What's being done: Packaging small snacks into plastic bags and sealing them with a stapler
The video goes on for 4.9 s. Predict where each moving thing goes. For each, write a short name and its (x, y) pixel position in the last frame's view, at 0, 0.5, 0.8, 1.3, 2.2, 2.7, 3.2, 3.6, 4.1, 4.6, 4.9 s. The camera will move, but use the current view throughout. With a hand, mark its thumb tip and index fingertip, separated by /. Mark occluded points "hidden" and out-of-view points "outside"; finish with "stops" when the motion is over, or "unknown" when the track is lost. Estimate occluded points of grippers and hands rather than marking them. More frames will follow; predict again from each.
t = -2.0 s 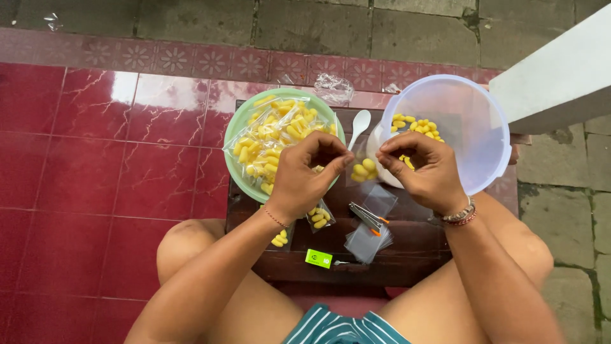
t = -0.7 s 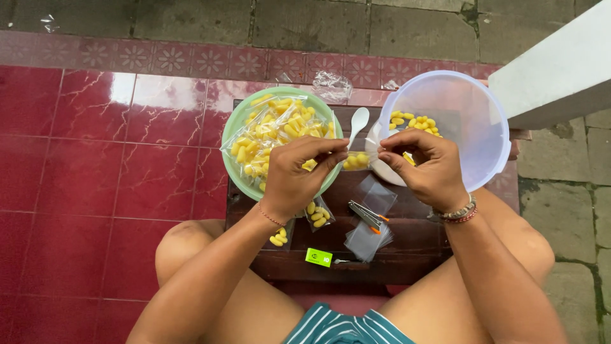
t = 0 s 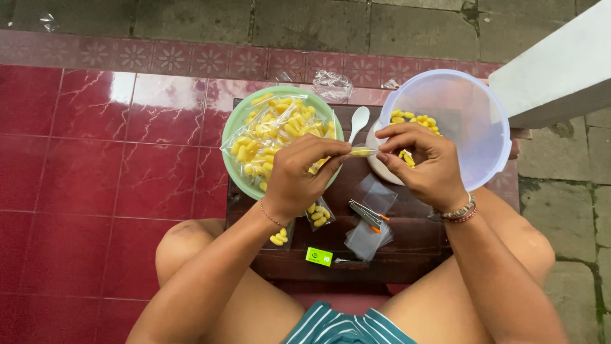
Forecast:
small clear bag of yellow snacks: (361, 152) (357, 161) (358, 161) (361, 165) (362, 150) (360, 150) (360, 149) (359, 160) (362, 162) stops
left hand: (347, 153)/(352, 150) (344, 149)/(351, 150) (344, 148)/(349, 151) (350, 152)/(354, 144) (347, 145)/(353, 145) (346, 144)/(349, 144) (345, 150)/(348, 148) (349, 154)/(357, 144) (362, 164)/(359, 154) stops

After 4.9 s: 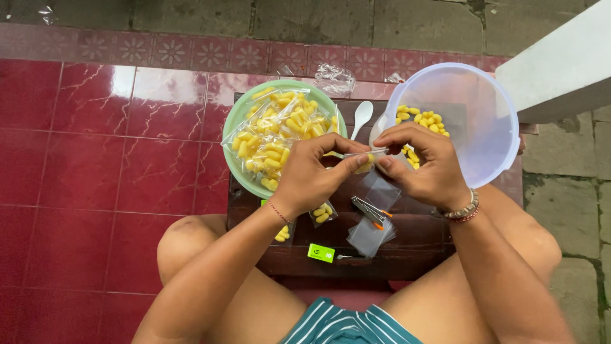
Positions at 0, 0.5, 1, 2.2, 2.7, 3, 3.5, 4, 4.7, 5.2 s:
small clear bag of yellow snacks: (368, 161) (369, 163) (370, 164) (342, 147) (362, 164) (359, 163) (362, 163) stops
metal stapler with orange trim: (370, 210) (370, 210) (370, 210) (364, 201) (400, 135) (395, 134) (395, 138) (398, 136) (402, 142) (410, 137)
left hand: (366, 158)/(363, 153) (370, 161)/(369, 150) (371, 160)/(371, 151) (341, 140)/(341, 133) (366, 158)/(367, 151) (362, 153)/(363, 148) (363, 153)/(364, 146) (364, 157)/(365, 149) (367, 159)/(367, 152) (366, 165)/(359, 131)
right hand: (375, 158)/(376, 143) (374, 160)/(378, 157) (374, 158)/(376, 157) (370, 222)/(366, 205) (397, 149)/(399, 119) (369, 169)/(387, 119) (364, 176)/(384, 123) (368, 174)/(383, 131) (369, 175)/(385, 141) (372, 169)/(390, 143)

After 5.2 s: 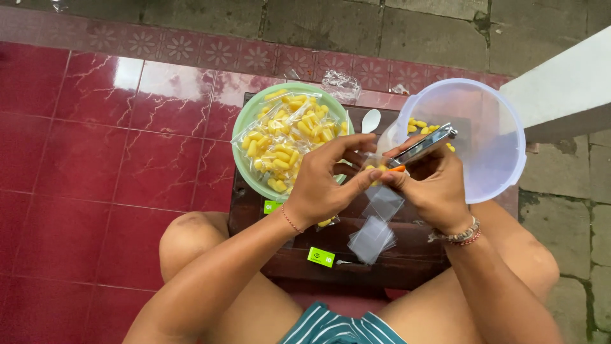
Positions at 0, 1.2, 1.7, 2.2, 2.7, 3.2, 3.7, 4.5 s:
small clear bag of yellow snacks: (376, 172) (378, 170) (377, 170) (380, 170) (381, 171) (380, 172) (276, 101) (253, 111)
metal stapler with orange trim: (421, 147) (423, 149) (422, 149) (422, 151) (424, 152) (424, 149) (455, 148) (460, 173)
left hand: (378, 172)/(373, 138) (380, 173)/(392, 159) (382, 173)/(391, 157) (381, 175)/(392, 159) (379, 173)/(392, 162) (378, 174)/(392, 161) (266, 112)/(276, 93) (238, 121)/(240, 111)
right hand: (381, 176)/(400, 152) (386, 172)/(406, 145) (386, 179)/(404, 146) (382, 177)/(402, 148) (381, 177)/(402, 151) (380, 176)/(402, 151) (406, 167)/(440, 140) (421, 190)/(444, 167)

